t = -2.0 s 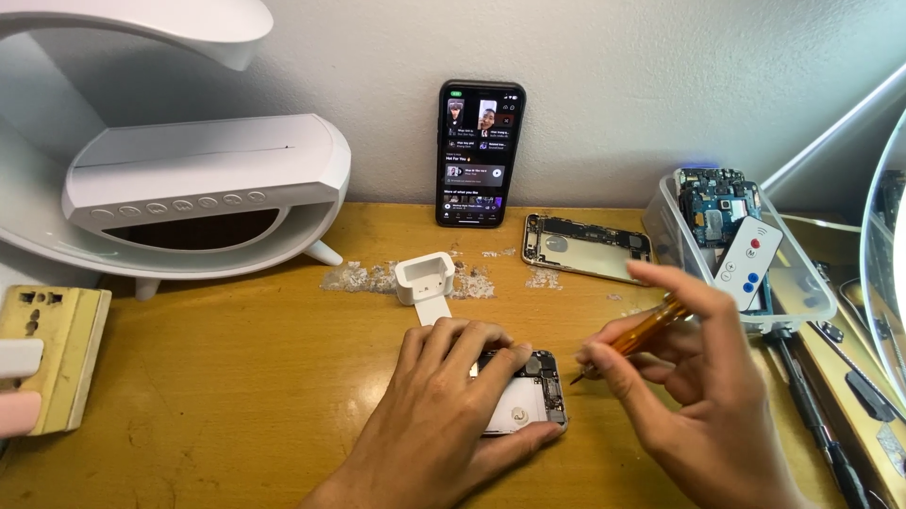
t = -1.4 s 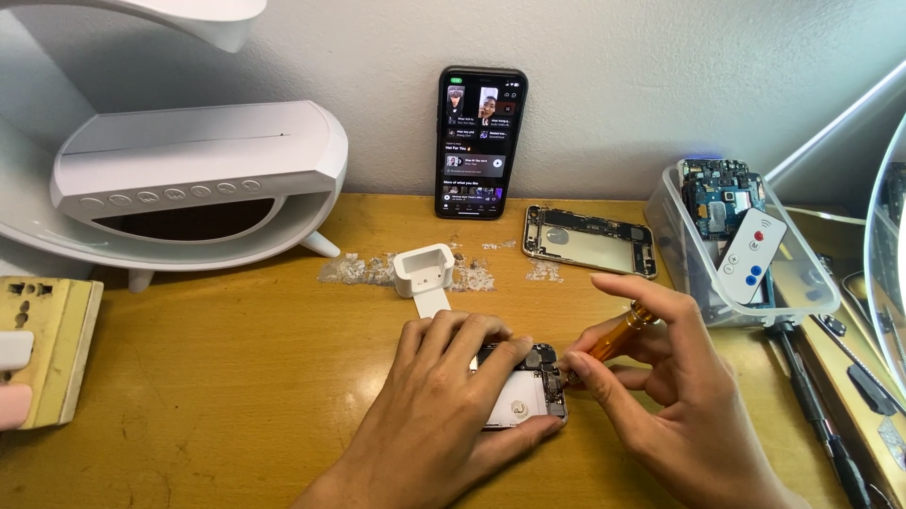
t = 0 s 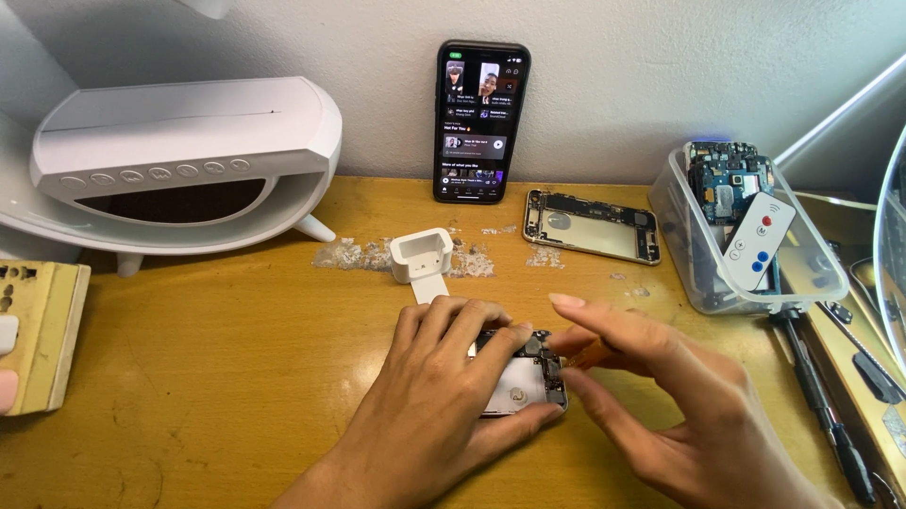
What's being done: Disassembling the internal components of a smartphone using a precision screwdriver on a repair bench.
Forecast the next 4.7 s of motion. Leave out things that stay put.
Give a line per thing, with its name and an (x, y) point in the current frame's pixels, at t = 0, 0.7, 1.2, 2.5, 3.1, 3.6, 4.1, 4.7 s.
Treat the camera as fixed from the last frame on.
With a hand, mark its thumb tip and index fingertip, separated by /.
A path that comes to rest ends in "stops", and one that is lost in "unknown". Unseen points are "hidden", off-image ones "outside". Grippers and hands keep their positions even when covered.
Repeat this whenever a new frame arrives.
orange precision screwdriver: (590, 355) (629, 330) (615, 332) (720, 274) (721, 276) (711, 280) (758, 267) (759, 267)
left hand: (557, 411)/(525, 345) (557, 410)/(524, 338) (556, 410)/(526, 341) (642, 442)/(638, 324) (647, 444)/(634, 324) (646, 439)/(622, 324) (642, 434)/(605, 328) (637, 431)/(605, 328)
right hand: (566, 388)/(566, 300) (585, 363)/(620, 271) (575, 363)/(599, 276) (674, 280)/(722, 225) (673, 277)/(727, 225) (666, 278)/(717, 227) (709, 257)/(784, 211) (710, 256)/(783, 209)

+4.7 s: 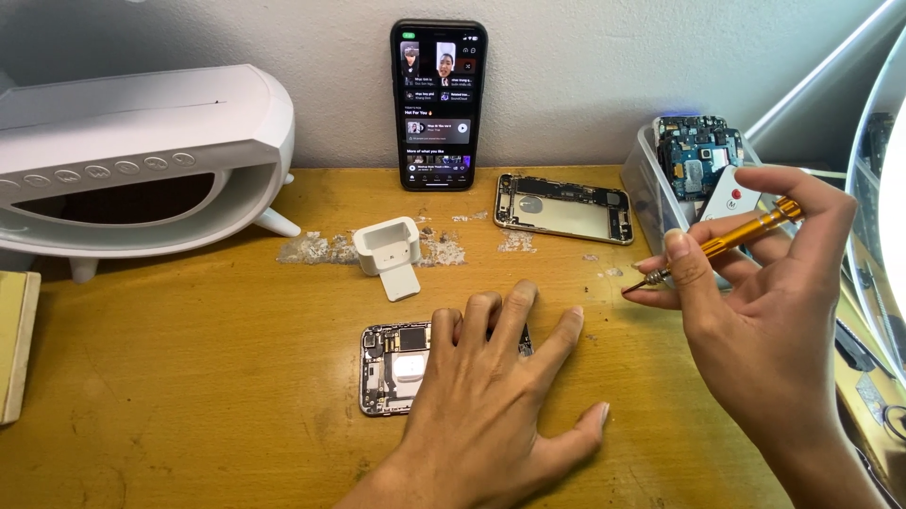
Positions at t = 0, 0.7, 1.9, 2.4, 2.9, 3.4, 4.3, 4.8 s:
orange precision screwdriver: (719, 245) (725, 242) (706, 249) (701, 251) (706, 250) (698, 253) (578, 300) (567, 309)
left hand: (605, 417)/(572, 315) (617, 440)/(620, 335) (626, 452)/(617, 319) (631, 447)/(601, 312) (630, 435)/(594, 303) (622, 440)/(595, 319) (543, 399)/(484, 329) (542, 399)/(492, 323)
right hand: (671, 236)/(740, 185) (675, 235)/(742, 183) (657, 248)/(719, 184) (652, 249)/(711, 188) (656, 249)/(716, 188) (651, 253)/(714, 189) (528, 320)/(582, 247) (519, 321)/(573, 261)

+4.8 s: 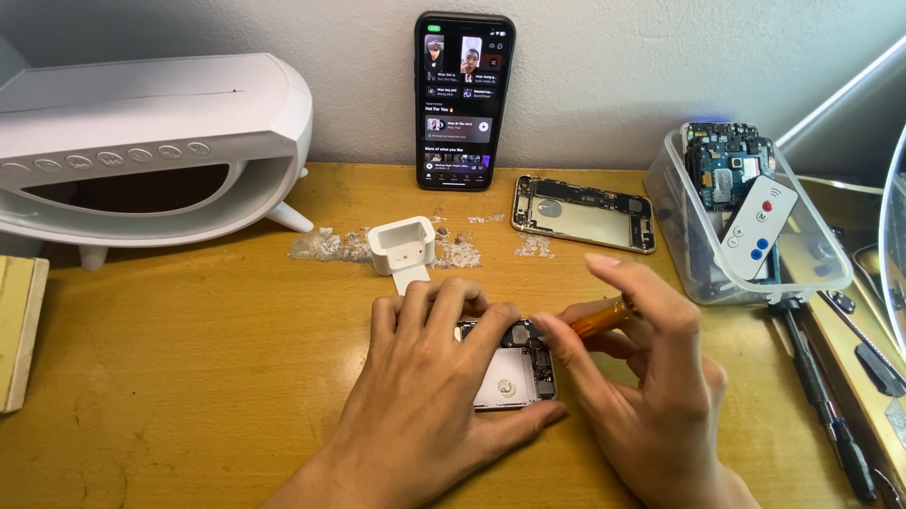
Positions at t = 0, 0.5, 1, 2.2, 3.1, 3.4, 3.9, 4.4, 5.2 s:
orange precision screwdriver: (595, 321) (572, 316) (569, 313) (573, 323) (572, 323) (574, 324) (577, 323) (570, 328) (578, 322)
left hand: (561, 412)/(512, 331) (548, 417)/(532, 338) (551, 418)/(534, 340) stops
right hand: (541, 331)/(604, 271) (537, 347)/(563, 247) (540, 344)/(568, 262) (545, 345)/(582, 273) (543, 339)/(586, 279) (557, 339)/(587, 277) (549, 333)/(592, 281) (556, 340)/(582, 283) (546, 341)/(606, 275)

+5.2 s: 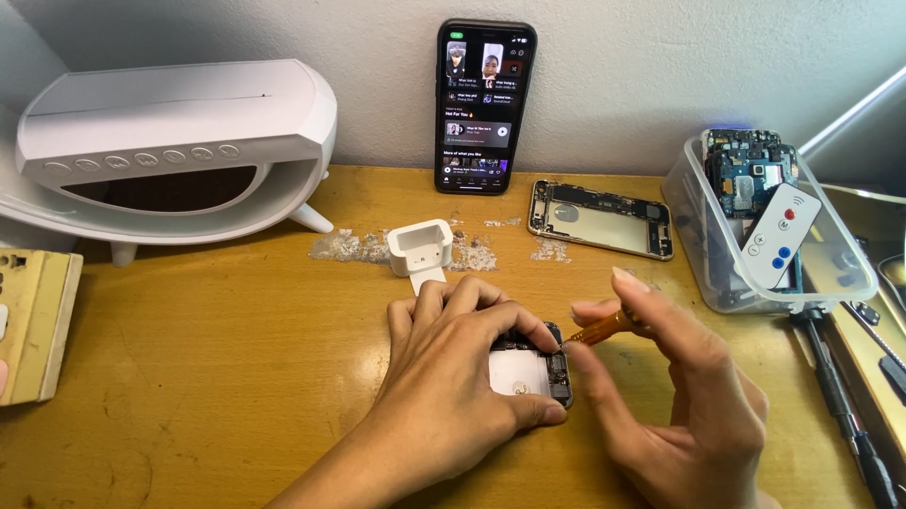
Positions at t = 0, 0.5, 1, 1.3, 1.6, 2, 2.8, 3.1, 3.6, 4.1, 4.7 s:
orange precision screwdriver: (602, 328) (618, 329) (703, 288) (700, 283) (695, 282) (706, 282) (708, 283) (699, 307) (737, 298) (726, 294) (742, 293)
left hand: (566, 418)/(554, 351) (566, 418)/(554, 351) (564, 419)/(554, 327) (574, 420)/(602, 332) (575, 419)/(610, 319) (574, 418)/(614, 327) (577, 420)/(607, 332) (574, 411)/(558, 298) (575, 407)/(558, 297) (575, 409)/(558, 298) (572, 412)/(555, 282)
right hand: (567, 346)/(631, 282) (576, 343)/(656, 283) (648, 299)/(760, 232) (651, 291)/(750, 226) (645, 295)/(736, 228) (654, 286)/(758, 222) (659, 285)/(757, 224) (652, 310)/(750, 240) (696, 292)/(797, 231) (685, 293)/(767, 236) (691, 282)/(808, 233)

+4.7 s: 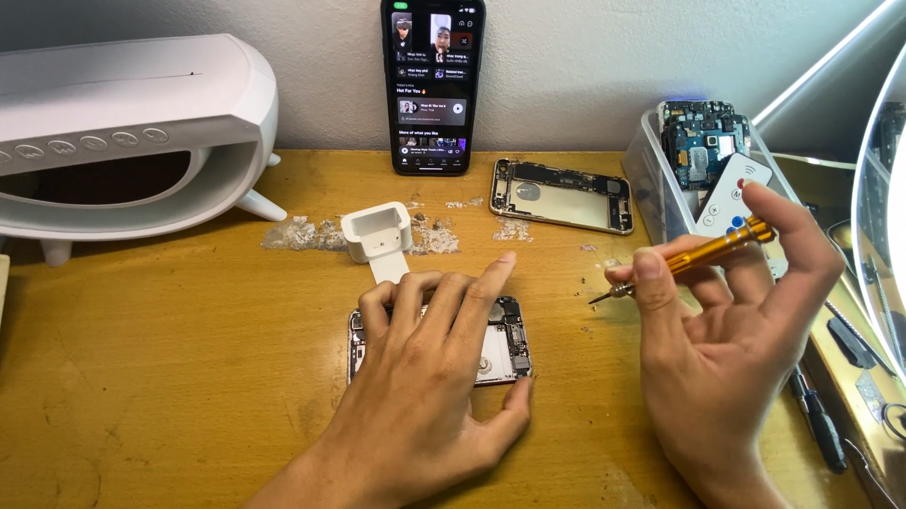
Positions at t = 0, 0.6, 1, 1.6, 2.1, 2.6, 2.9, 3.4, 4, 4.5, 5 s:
orange precision screwdriver: (687, 260) (588, 305) (584, 308) (550, 330) (552, 325) (560, 330) (566, 325) (573, 327) (568, 328) (557, 328) (563, 320)
left hand: (529, 387)/(508, 259) (527, 395)/(509, 294) (528, 395)/(510, 303) (528, 391)/(513, 307) (528, 392)/(509, 308) (532, 401)/(511, 310) (533, 403)/(513, 311) (532, 406)/(513, 323) stops
right hand: (640, 253)/(746, 197) (541, 322)/(610, 242) (533, 324)/(602, 251) (518, 339)/(547, 285) (520, 340)/(553, 274) (529, 341)/(556, 272) (537, 344)/(560, 268) (537, 340)/(563, 266) (526, 342)/(566, 270) (531, 348)/(553, 275) (526, 346)/(566, 259)

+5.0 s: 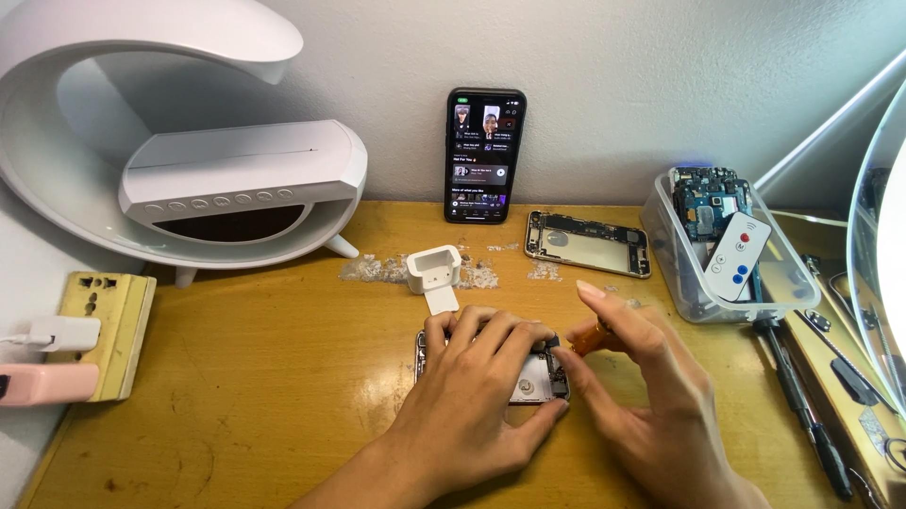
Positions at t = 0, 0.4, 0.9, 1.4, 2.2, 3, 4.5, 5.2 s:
orange precision screwdriver: (589, 339) (593, 341) (622, 327) (608, 335) (612, 334) (586, 346) (631, 314) (629, 313)
left hand: (564, 407)/(552, 342) (564, 410)/(553, 343) (567, 409)/(548, 345) (565, 408)/(549, 344) (565, 408)/(550, 343) (565, 408)/(551, 341) (560, 359)/(554, 367) (547, 359)/(555, 354)
right hand: (559, 361)/(591, 291) (560, 366)/(599, 292) (580, 354)/(632, 275) (572, 354)/(619, 283) (575, 357)/(622, 288) (565, 374)/(586, 296) (592, 332)/(646, 259) (590, 333)/(646, 258)

